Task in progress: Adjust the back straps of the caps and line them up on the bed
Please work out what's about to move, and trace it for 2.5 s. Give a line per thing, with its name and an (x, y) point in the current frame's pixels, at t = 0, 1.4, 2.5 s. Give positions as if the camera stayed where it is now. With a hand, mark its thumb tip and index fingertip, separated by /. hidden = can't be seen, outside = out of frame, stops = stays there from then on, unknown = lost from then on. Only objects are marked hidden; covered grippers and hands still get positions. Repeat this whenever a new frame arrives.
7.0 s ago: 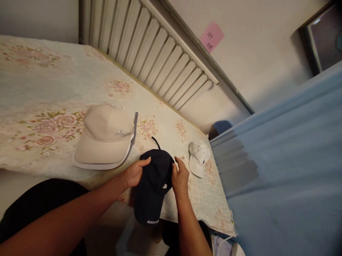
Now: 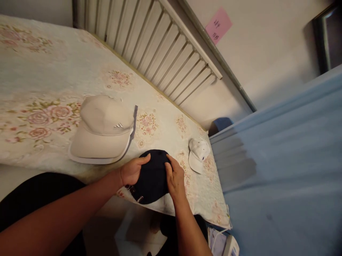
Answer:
dark navy baseball cap: (152, 176) (161, 164) (155, 161)
left hand: (152, 156)/(164, 165) (152, 158)/(162, 161) (155, 166)/(160, 159)
right hand: (167, 163)/(165, 155) (184, 157)/(181, 155) (163, 153)/(161, 148)

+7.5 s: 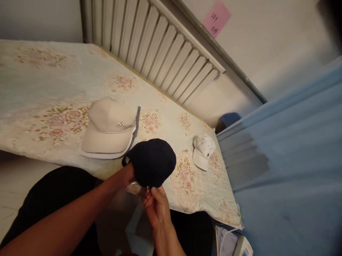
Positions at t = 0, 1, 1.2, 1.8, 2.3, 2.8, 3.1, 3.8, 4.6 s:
dark navy baseball cap: (153, 162) (179, 154) (182, 153) (198, 156) (201, 159) (198, 160) (197, 160) stops
right hand: (152, 187)/(154, 184) (189, 173)/(188, 176) (195, 171)/(194, 173) (202, 175)/(201, 169) (203, 179)/(201, 170) (200, 178)/(198, 176) (201, 180)/(198, 179) (202, 183)/(200, 181) (199, 179)/(197, 179)

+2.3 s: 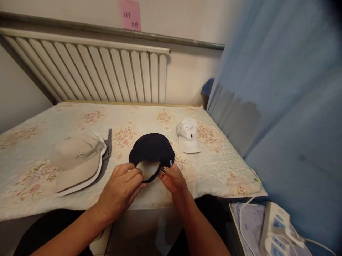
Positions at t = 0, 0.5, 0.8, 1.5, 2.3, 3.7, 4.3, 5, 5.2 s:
left hand: (144, 182)/(142, 183) (149, 185)/(159, 181) (151, 177)/(157, 177) (154, 174)/(151, 181) (153, 174)/(152, 178) (155, 174)/(155, 179) (155, 172)/(157, 176) (154, 172)/(155, 173) (151, 176)/(155, 173)
right hand: (163, 169)/(165, 160) (161, 170)/(163, 167) (161, 171)/(163, 170) (162, 173)/(165, 172) (162, 170)/(165, 171) (162, 173)/(164, 173) (160, 173)/(163, 173) (158, 173)/(160, 170) (158, 173)/(161, 170)

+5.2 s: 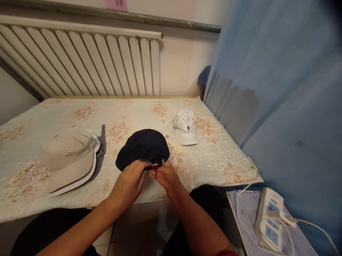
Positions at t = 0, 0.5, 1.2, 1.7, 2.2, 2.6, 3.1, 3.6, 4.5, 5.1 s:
dark navy baseball cap: (143, 147) (143, 147) (143, 147) (143, 147) (142, 147) (142, 147) (142, 146) (141, 147) (135, 148) (109, 157)
left hand: (146, 171)/(150, 167) (146, 166)/(147, 166) (143, 168)/(144, 168) (143, 168)/(145, 167) (143, 167)/(145, 168) (148, 167)/(145, 169) (149, 166)/(143, 166) (150, 167)/(145, 170) (143, 168)/(140, 170) (114, 174)/(114, 175)
right hand: (153, 168)/(156, 165) (150, 168)/(151, 166) (149, 169)/(151, 164) (149, 169)/(151, 166) (148, 169)/(150, 167) (146, 170)/(150, 166) (146, 170)/(148, 168) (145, 169)/(144, 169) (149, 166)/(149, 167) (122, 171)/(123, 169)

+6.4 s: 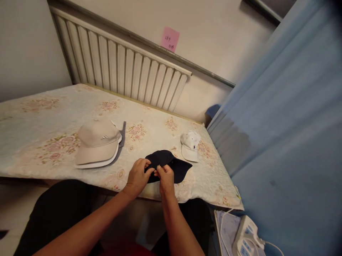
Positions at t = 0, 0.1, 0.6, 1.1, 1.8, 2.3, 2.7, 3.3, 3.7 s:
left hand: (151, 168)/(150, 165) (151, 168)/(152, 166) (151, 170)/(153, 170) (153, 168)/(152, 172) (154, 171)/(152, 174) (154, 171)/(151, 175) (154, 174)/(150, 176) stops
right hand: (157, 165)/(157, 168) (157, 167)/(156, 169) (157, 171)/(157, 170) (157, 172)/(157, 169) (157, 175)/(159, 167) stops

